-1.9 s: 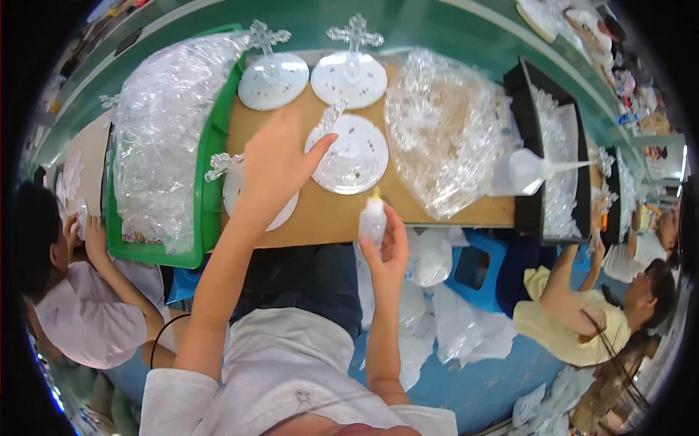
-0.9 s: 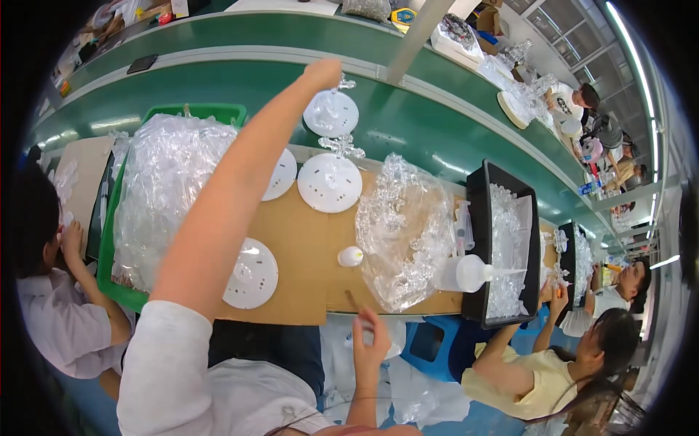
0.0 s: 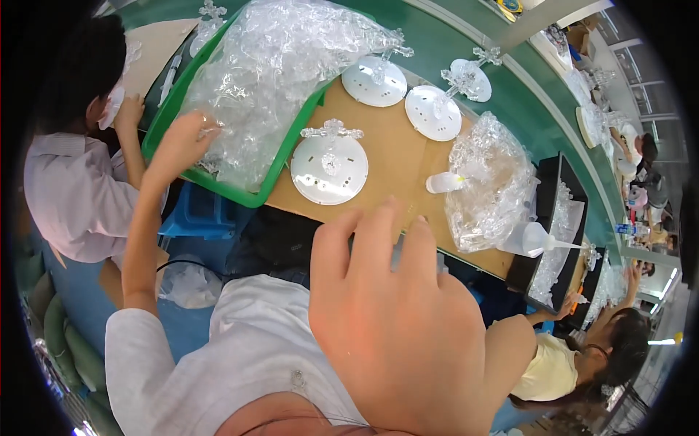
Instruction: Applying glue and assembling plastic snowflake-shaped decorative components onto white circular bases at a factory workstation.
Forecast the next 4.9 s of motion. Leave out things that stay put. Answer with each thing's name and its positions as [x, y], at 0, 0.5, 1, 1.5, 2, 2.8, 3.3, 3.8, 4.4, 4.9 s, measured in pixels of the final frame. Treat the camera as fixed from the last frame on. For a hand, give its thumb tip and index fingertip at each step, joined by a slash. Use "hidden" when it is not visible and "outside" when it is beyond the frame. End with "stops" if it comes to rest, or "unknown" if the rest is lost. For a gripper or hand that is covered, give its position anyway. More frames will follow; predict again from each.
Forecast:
white round base with clear cross: [329, 168] [329, 168] [329, 168] [361, 174] [370, 179] [367, 168] [371, 171] [362, 162] stops
clear plastic ornament piece: hidden hidden [353, 210] [408, 195] [383, 200] [394, 202] [391, 200] [359, 173] [351, 164] [351, 164]
left hand: [218, 129]/[216, 122] [277, 139]/[284, 116] [331, 232]/[330, 199] [350, 216]/[348, 179] [350, 184]/[345, 153] [364, 202]/[378, 180] [364, 206]/[377, 183] [343, 210]/[345, 175] [334, 239]/[345, 224] [352, 222]/[367, 200]
right hand: [371, 269]/[378, 234] [451, 286]/[458, 276] [356, 233]/[361, 214] [402, 199]/[408, 185] [375, 210]/[393, 195] [402, 212]/[416, 201] [392, 205]/[409, 194] [347, 170]/[364, 166] [505, 195]/[509, 190] [396, 215]/[393, 197]

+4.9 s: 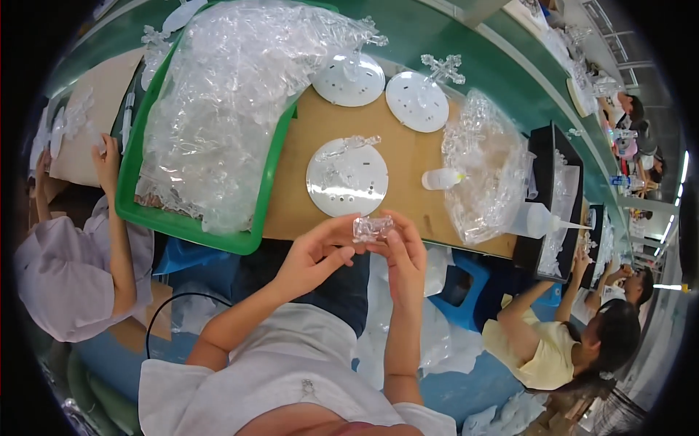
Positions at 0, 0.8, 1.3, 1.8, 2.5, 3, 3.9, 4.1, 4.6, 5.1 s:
small glue bottle with yellow tip: [440, 179] [440, 179] [440, 179] [440, 179] [437, 207] [380, 253] [364, 256] [366, 255] [384, 261] [368, 252]
white round base with clear cross: [346, 178] [346, 178] [346, 178] [345, 177] [365, 181] stops
small clear plastic ornament piece: [372, 228] [352, 206] [346, 209] [338, 202] hidden hidden hidden hidden hidden hidden
left hand: [348, 251]/[358, 222] [323, 247]/[331, 223] [325, 247]/[330, 223] [329, 243]/[333, 211] [347, 247]/[354, 211] [341, 238]/[355, 207] [341, 240]/[356, 206] [338, 238]/[352, 204] [341, 237]/[355, 211] [340, 222]/[350, 191]
right hand: [392, 234]/[385, 214] [364, 225]/[340, 201] [362, 222]/[355, 209] [354, 214]/[346, 202] [416, 212]/[441, 206] [365, 256]/[382, 246] [348, 259]/[365, 249] [351, 258]/[366, 248] [368, 265]/[385, 253] [353, 256]/[369, 246]

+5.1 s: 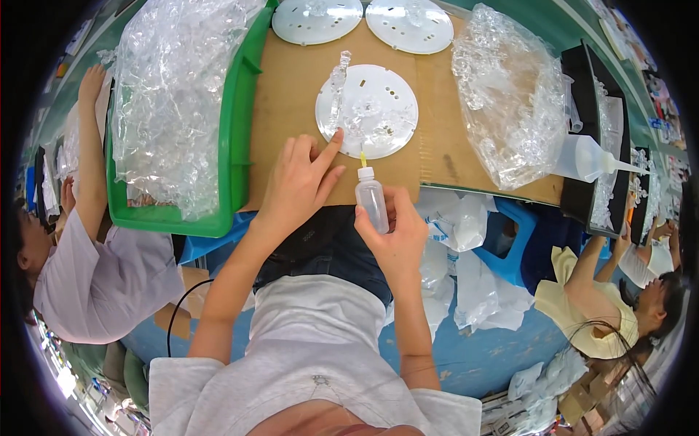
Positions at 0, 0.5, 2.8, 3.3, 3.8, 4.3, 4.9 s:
small glue bottle with yellow tip: [370, 202] [356, 200] [443, 120] stops
white round base with clear cross: [366, 111] [366, 111] hidden outside outside stops
white round base with clear cross: hidden hidden outside [537, 9] [356, 65] [339, 107] [339, 107]
right hand: [361, 207]/[379, 194] [349, 207]/[368, 193] [572, 69]/[583, 61] [563, 3]/outside [451, 10]/outside [398, 94]/[386, 64] [391, 181]/[381, 158]

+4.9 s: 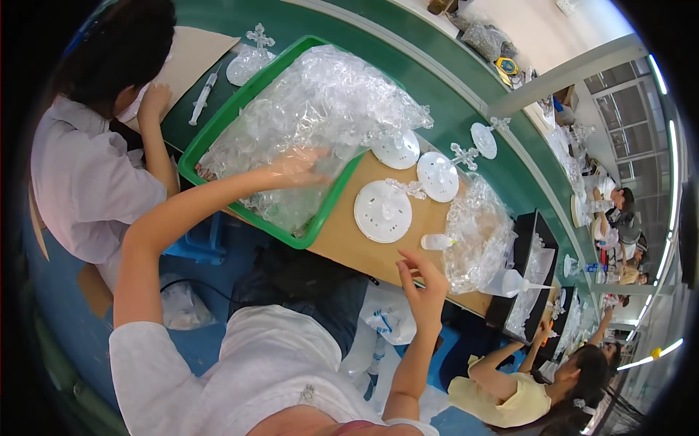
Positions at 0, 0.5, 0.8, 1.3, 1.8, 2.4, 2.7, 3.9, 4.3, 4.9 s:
clear plastic ornament piece: hidden [212, 163] [311, 210] [400, 248] [400, 242] [397, 227] [398, 226] [380, 208] [376, 201] [376, 201]
left hand: [325, 183]/[323, 153] [222, 174]/[227, 169] [308, 216]/[307, 209] [356, 228]/[357, 201] [367, 213]/[362, 195] [369, 240]/[368, 217] [374, 244]/[376, 218] [366, 234]/[359, 207] [327, 259]/[336, 234] [344, 261]/[357, 253]
right hand: [403, 266]/[404, 251] [400, 267]/[401, 255] [362, 252]/[370, 234] [395, 244]/[398, 242] [400, 236]/[402, 233] [388, 226]/[399, 220] [393, 226]/[403, 221] [369, 210]/[381, 210] [431, 232]/[436, 222] [471, 247]/[478, 240]

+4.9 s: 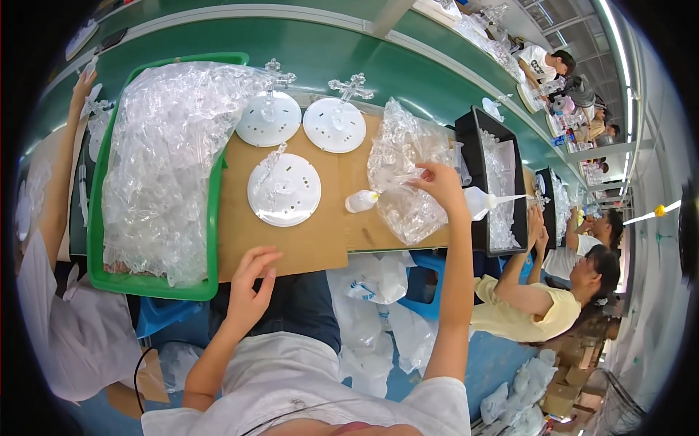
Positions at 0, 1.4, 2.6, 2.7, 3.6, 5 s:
small glue bottle with yellow tip: [362, 201] [362, 201] [362, 201] [362, 201] [321, 252] [325, 248]
small clear plastic ornament piece: [408, 178] [303, 205] [300, 208] [298, 206] hidden hidden
left hand: [273, 272]/[281, 257] [274, 251]/[280, 240] [287, 247]/[293, 217] [285, 247]/[291, 217] [274, 239]/[289, 212] [273, 243]/[276, 220]
right hand: [415, 179]/[421, 167] [310, 212]/[306, 196] [318, 218]/[315, 213] [342, 228]/[352, 217] [320, 262]/[327, 242] [324, 257]/[333, 242]

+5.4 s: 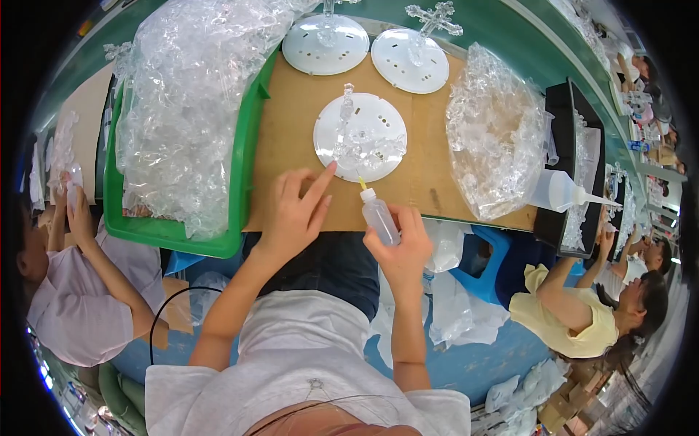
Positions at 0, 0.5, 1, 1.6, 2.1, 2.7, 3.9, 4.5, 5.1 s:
small glue bottle with yellow tip: [379, 218] [370, 218] [355, 211] [374, 212] [447, 167] [421, 204] [439, 148] [449, 142] [449, 142]
white round base with clear cross: [360, 137] [360, 136] [360, 134] [360, 134] [363, 133] [359, 164] [434, 59] outside outside
white round base with clear cross: hidden hidden [449, 4] [449, 4] [449, 4] [449, 4] [449, 4] [449, 4] [555, 68]
left hand: [330, 200]/[338, 168] [332, 198]/[343, 166] [322, 196]/[329, 168] [319, 196]/[324, 166] [342, 127]/[335, 102] [343, 134]/[353, 118] outside outside outside
right hand: [374, 229]/[389, 211] [368, 229]/[381, 214] [353, 224]/[368, 207] [371, 223]/[387, 206] [430, 175]/[455, 159] [414, 215]/[420, 187] [422, 156]/[448, 143] [543, 123]/[552, 107] [579, 58]/[584, 60]

